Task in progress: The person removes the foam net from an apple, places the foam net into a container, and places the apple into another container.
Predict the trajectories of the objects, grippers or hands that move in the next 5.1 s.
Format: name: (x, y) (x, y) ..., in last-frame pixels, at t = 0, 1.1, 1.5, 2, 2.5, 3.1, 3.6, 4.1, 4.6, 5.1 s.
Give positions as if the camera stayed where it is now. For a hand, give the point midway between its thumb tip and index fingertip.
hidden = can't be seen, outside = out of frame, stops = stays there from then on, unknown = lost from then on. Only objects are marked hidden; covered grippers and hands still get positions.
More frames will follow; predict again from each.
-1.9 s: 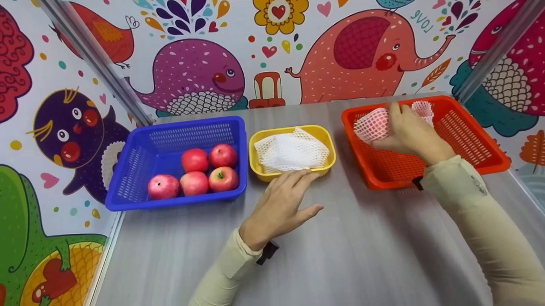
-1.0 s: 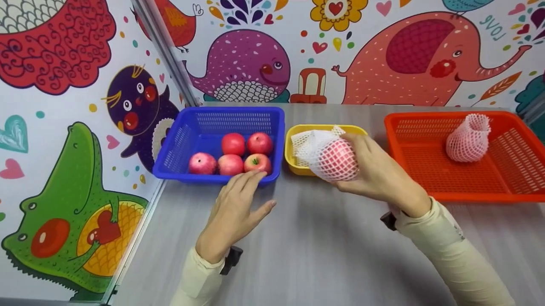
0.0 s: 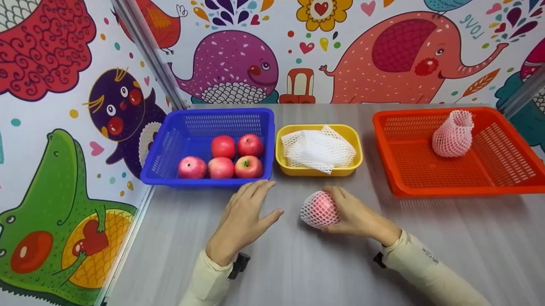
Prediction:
red apple: (322, 209) (322, 205) (333, 196) (346, 183) (341, 184) (324, 193) (313, 194) (288, 189) (278, 196) (271, 195)
white foam net: (319, 209) (320, 205) (330, 196) (343, 183) (337, 183) (322, 193) (315, 196) (326, 183) (314, 145) (307, 146)
left hand: (278, 201) (282, 204) (281, 196) (282, 192) (302, 194) (318, 200) (308, 201) (289, 194) (277, 199) (273, 199)
right hand: (322, 213) (326, 210) (334, 200) (345, 188) (339, 189) (323, 195) (328, 199) (351, 181) (333, 139) (323, 154)

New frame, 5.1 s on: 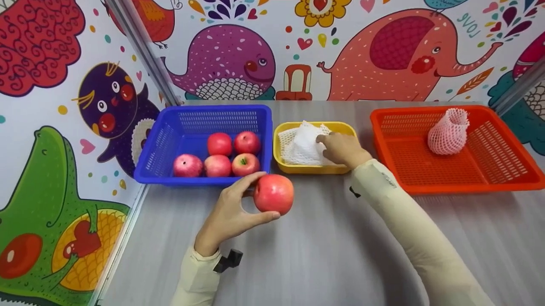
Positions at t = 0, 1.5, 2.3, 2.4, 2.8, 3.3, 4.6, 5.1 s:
red apple: (273, 195) (231, 139) (223, 146) stops
white foam net: (306, 144) (321, 142) stops
left hand: (273, 198) (234, 142) (233, 156) (239, 157) (269, 194) (287, 195) (340, 207) (330, 205)
right hand: (321, 151) (354, 209) (354, 211) (356, 209) (358, 211) (370, 209) (454, 134) unknown

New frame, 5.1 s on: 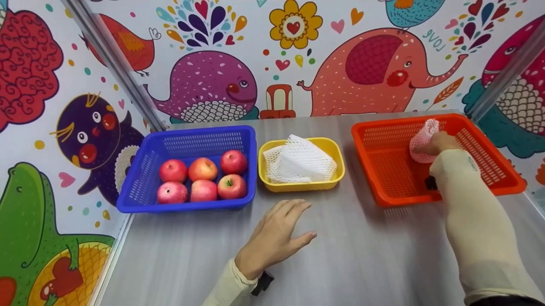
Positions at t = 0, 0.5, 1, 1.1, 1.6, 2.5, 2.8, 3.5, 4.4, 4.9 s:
red apple: (423, 144) (420, 138) (376, 193) (372, 195) (329, 218) (316, 236) (318, 235) (315, 217) (286, 221) (265, 225)
white foam net: (424, 138) (421, 132) (377, 191) (373, 194) (330, 216) (316, 233) (318, 232) (323, 214) (316, 212) (314, 148)
left hand: (314, 223) (305, 220) (293, 223) (290, 223) (286, 228) (281, 233) (280, 233) (299, 225) (282, 222) (261, 227)

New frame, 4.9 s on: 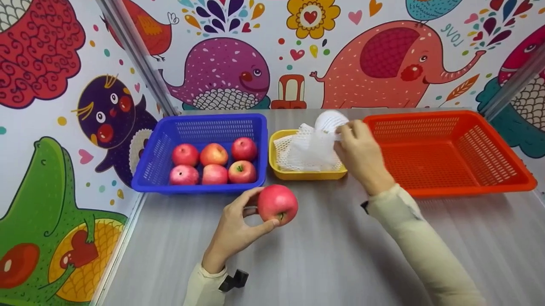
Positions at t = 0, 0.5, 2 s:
red apple: (278, 205) (263, 205) hidden
white foam net: (327, 136) (312, 146) (323, 143)
left hand: (272, 209) (258, 208) unknown
right hand: (340, 142) (319, 161) unknown

